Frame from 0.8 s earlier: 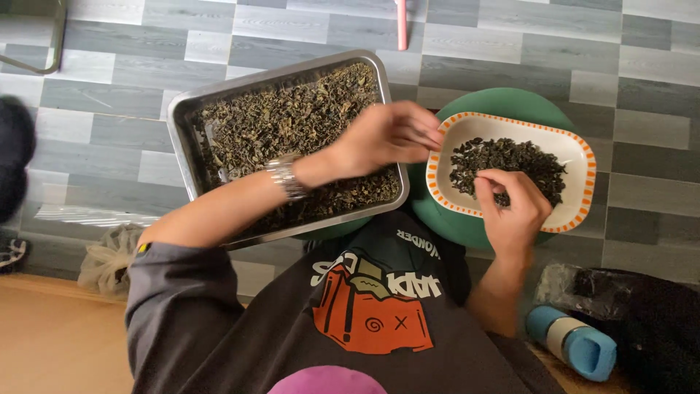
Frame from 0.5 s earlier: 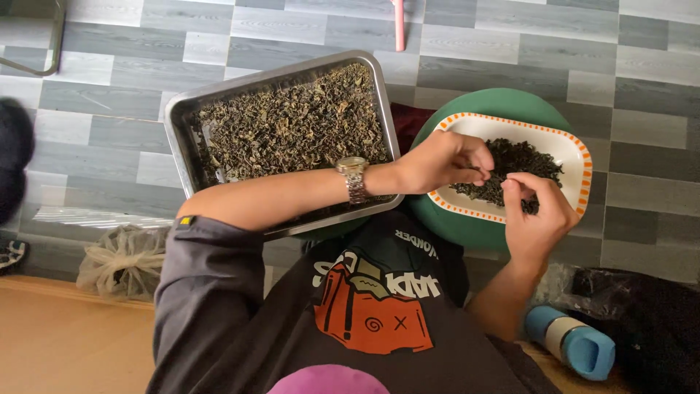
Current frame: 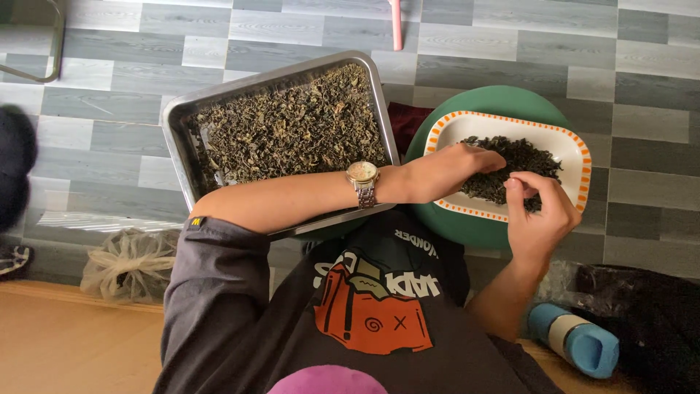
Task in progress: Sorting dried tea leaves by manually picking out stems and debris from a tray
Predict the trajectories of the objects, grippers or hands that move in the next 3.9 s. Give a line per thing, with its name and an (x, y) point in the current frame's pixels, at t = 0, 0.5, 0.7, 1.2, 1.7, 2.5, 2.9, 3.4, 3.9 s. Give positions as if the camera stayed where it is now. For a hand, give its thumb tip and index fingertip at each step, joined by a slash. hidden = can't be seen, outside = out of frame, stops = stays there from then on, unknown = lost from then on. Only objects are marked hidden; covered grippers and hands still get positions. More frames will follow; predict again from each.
small dried tea leaf with stem: hidden hidden hidden hidden hidden (314, 132) (319, 180) (373, 205) hidden
left hand: (463, 174)/(497, 174) (438, 174)/(495, 167) (413, 163)/(427, 156) (288, 143)/(281, 146) (309, 143)/(312, 134) (311, 132)/(313, 132) (312, 181)/(319, 179) (370, 214)/(372, 209) (316, 202)/(356, 176)
right hand: (517, 176)/(515, 176) (517, 176)/(512, 178) (507, 175)/(503, 178) (465, 170)/(464, 175) (467, 174)/(466, 176) (458, 172)/(455, 174) (404, 184)/(402, 184) (372, 208)/(371, 208) (496, 169)/(498, 161)

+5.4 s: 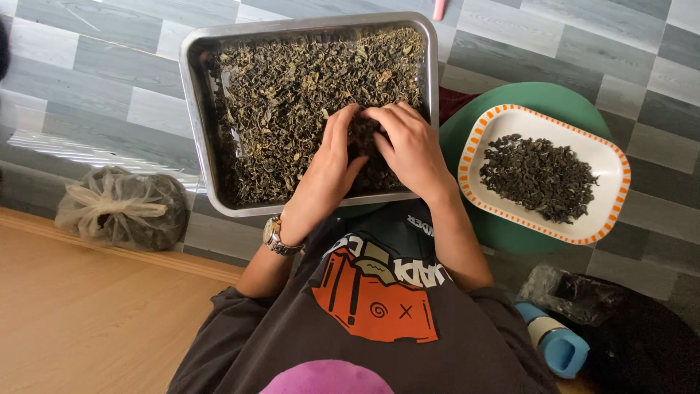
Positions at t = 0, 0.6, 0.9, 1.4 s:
left hand: (364, 160)/(355, 102) (355, 139)/(352, 103) (349, 132)/(348, 104) (348, 132)/(349, 109)

